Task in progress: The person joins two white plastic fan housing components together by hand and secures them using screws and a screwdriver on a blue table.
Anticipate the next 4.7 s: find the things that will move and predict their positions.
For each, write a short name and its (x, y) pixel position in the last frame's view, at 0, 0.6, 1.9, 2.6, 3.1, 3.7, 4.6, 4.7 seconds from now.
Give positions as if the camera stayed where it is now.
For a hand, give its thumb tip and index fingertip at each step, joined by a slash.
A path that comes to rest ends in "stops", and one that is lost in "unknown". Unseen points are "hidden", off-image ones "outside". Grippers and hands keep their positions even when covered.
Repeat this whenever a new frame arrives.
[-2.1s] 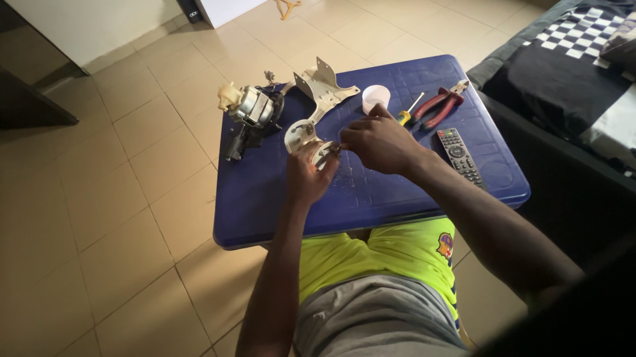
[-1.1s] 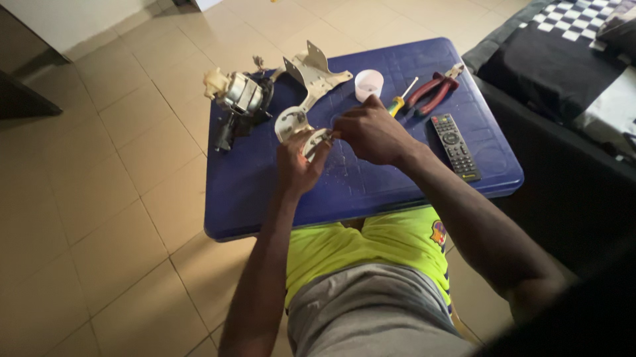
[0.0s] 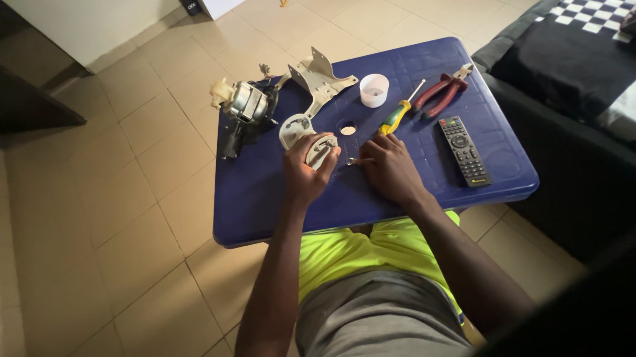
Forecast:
left hand: (336, 148)/(331, 136) (340, 156)/(315, 133) (323, 155)/(319, 149) stops
right hand: (356, 162)/(363, 156) (361, 162)/(365, 157) (401, 128)/(404, 128) stops

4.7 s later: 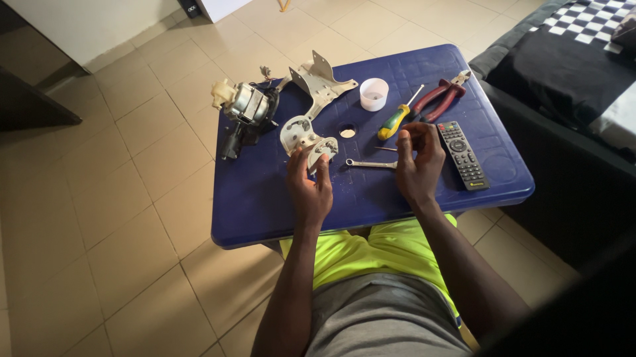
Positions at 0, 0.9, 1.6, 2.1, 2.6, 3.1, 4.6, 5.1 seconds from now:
small translucent plastic cup: (374, 94) (374, 94) (374, 94) (373, 80) (373, 99) (377, 100) (374, 94) (374, 94)
left hand: (325, 156)/(321, 150) (325, 156)/(320, 146) (325, 151)/(319, 142) (325, 152)/(320, 143) (324, 155)/(320, 145) (324, 155)/(316, 142) (300, 165)/(301, 155) (315, 169)/(260, 152)
right hand: (403, 132)/(406, 129) (432, 112)/(436, 109) (375, 107)/(386, 67) (366, 103)/(376, 59) (367, 123)/(375, 78) (369, 123)/(380, 80) (390, 145)/(393, 141) (398, 149)/(398, 147)

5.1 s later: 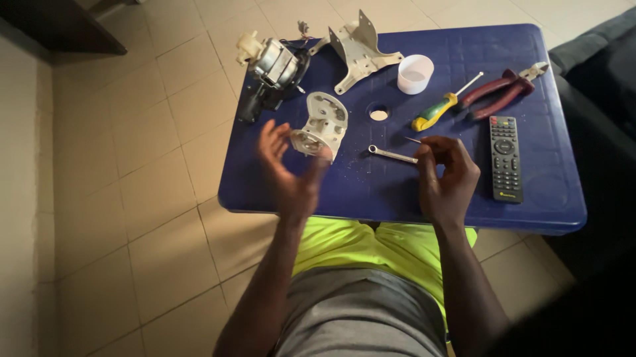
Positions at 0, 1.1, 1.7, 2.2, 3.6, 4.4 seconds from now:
white U-shaped fan bracket with rounded ends: (321, 127) (321, 127) (327, 139) (329, 132) (313, 137) (297, 130)
small silver wrench: (397, 156) (386, 153) (413, 118) (392, 121) (360, 135) (392, 106)
left hand: (326, 153)/(270, 125) (329, 165)/(303, 144) (357, 147)/(352, 122) (354, 150)/(351, 126) (344, 147)/(345, 132) (344, 141)/(341, 124)
right hand: (424, 145)/(424, 143) (400, 161)/(391, 146) (415, 121)/(415, 116) (405, 113)/(399, 112) (365, 134)/(368, 135) (400, 128)/(392, 128)

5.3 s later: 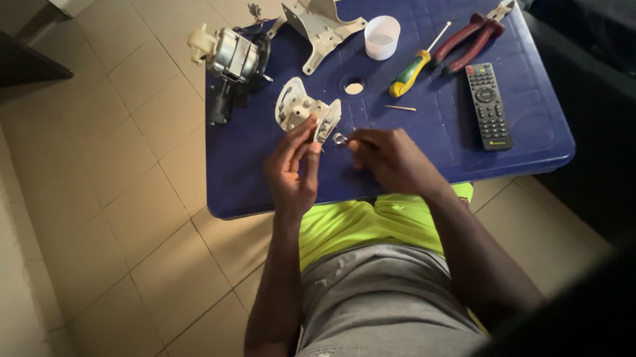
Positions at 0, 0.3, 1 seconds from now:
white U-shaped fan bracket with rounded ends: (307, 112) (301, 117) (296, 121)
small silver wrench: (353, 142) (339, 141) (327, 129)
right hand: (351, 145)/(344, 148) (335, 142)/(336, 148) (330, 134)/(328, 128)

